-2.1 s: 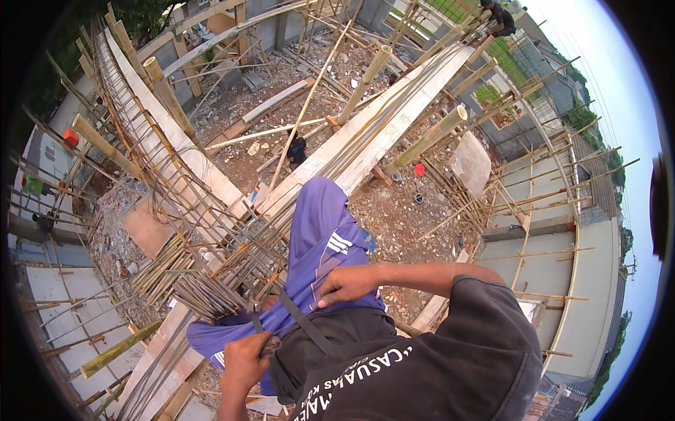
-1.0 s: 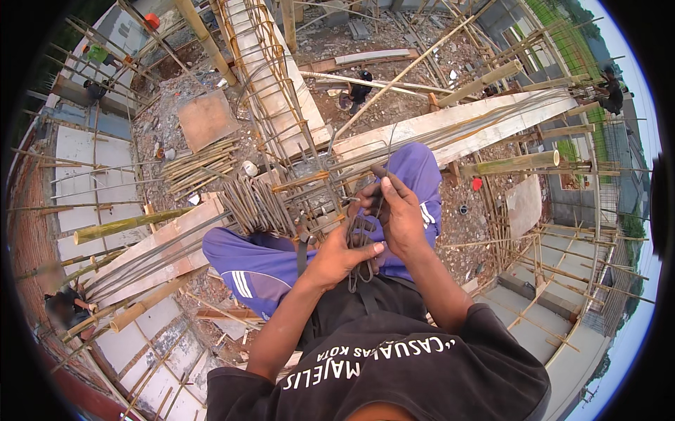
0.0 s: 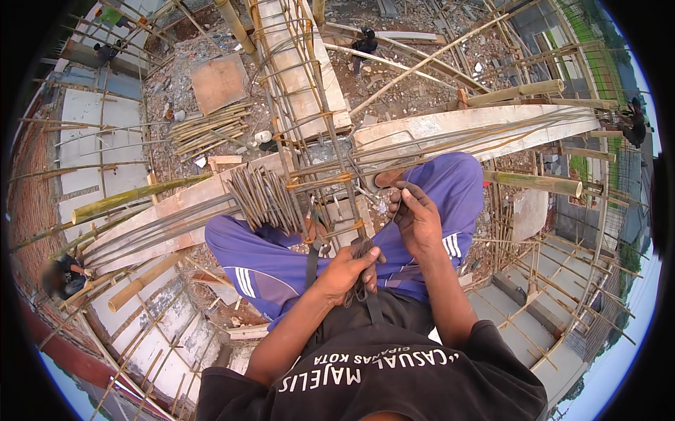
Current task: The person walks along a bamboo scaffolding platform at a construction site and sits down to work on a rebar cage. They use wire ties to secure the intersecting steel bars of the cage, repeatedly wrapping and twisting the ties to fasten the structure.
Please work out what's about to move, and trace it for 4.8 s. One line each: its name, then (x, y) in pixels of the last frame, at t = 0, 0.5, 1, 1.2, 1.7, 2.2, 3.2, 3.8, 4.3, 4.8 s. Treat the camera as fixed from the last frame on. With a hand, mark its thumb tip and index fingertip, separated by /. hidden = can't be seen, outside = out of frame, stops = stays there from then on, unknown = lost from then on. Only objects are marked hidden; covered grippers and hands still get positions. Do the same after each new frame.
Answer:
metal tying pliers: (361, 263) (376, 260) (392, 234) (410, 222) (467, 194) (468, 194) (446, 196) hidden hidden hidden
thin tie wire strands: (400, 200) (392, 201) (394, 209) (413, 203) (458, 204) (459, 206) (447, 201) hidden hidden hidden
rectangular steel stirrup: hidden hidden hidden hidden (348, 165) (372, 156) (379, 159) (383, 159) (393, 152) (398, 153)
left hand: (378, 244)/(381, 261) (384, 242)/(390, 258) (406, 241)/(381, 233) (414, 254)/(389, 237) (368, 168)/(359, 172) (380, 148)/(376, 153) (388, 144)/(387, 152) (383, 140)/(387, 149) (394, 138)/(398, 147) (378, 156)/(372, 156)
right hand: (406, 190)/(398, 184) (397, 184)/(387, 181) (400, 207)/(387, 211) (422, 190)/(406, 193) (482, 179)/(468, 180) (481, 183)/(466, 183) (451, 177)/(441, 174) (388, 173)/(393, 173) (397, 165)/(400, 171) (410, 166)/(411, 172)

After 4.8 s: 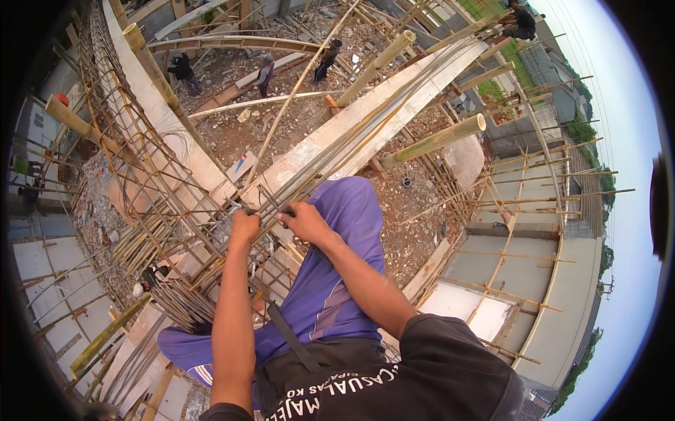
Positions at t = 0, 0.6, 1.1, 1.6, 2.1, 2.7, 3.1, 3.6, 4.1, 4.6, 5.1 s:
rectangular steel stirrup: (270, 203) (283, 189) (271, 191) (278, 185) (281, 182) (289, 180) (304, 182) (310, 180) (308, 178) (304, 180) (308, 175)
left hand: (257, 214)/(255, 216) (299, 223)/(281, 210) (295, 219)/(282, 209) (296, 214)/(286, 205) (300, 211)/(293, 201) (302, 219)/(299, 210) (306, 219)/(301, 212) (309, 219)/(304, 216) (313, 219)/(308, 204) (316, 202)/(318, 204) (318, 188)/(316, 198)
right hand: (281, 213)/(287, 215) (292, 199)/(295, 200) (283, 203)/(285, 203) (290, 196)/(292, 198) (292, 197)/(294, 199) (301, 201)/(304, 201) (316, 200)/(317, 195) (319, 200)/(327, 196) (322, 199)/(331, 201) stops

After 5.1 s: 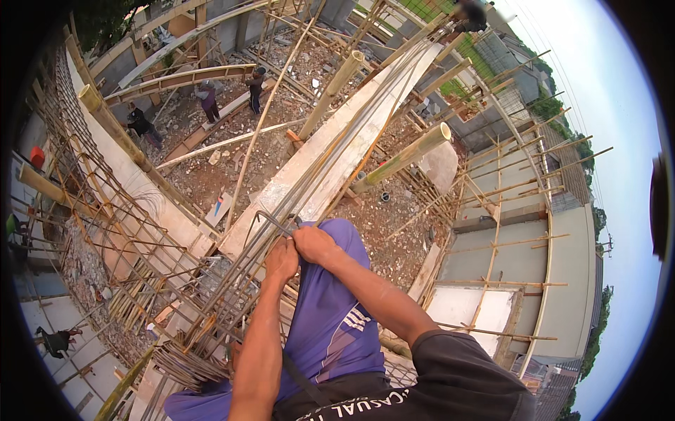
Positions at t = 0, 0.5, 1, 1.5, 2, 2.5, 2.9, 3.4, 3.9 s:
rectangular steel stirrup: (275, 223) (290, 219) (295, 218) (287, 221) (274, 229) (273, 231) (273, 228) (284, 221) (282, 218)
left hand: (287, 236)/(288, 244) (304, 250)/(304, 256) (309, 251)/(297, 253) (307, 257)/(299, 253) (298, 249)/(294, 240) (296, 255)/(291, 245) (295, 255)/(292, 244) (293, 253)/(288, 243) (286, 247)/(282, 238)
right hand: (295, 241)/(301, 242) (300, 240)/(312, 237) (310, 241)/(314, 231) (301, 242)/(302, 234) (290, 250)/(295, 245) (288, 249)/(297, 247) (284, 244)/(289, 243) (292, 242)/(295, 239) (291, 236)/(294, 234)

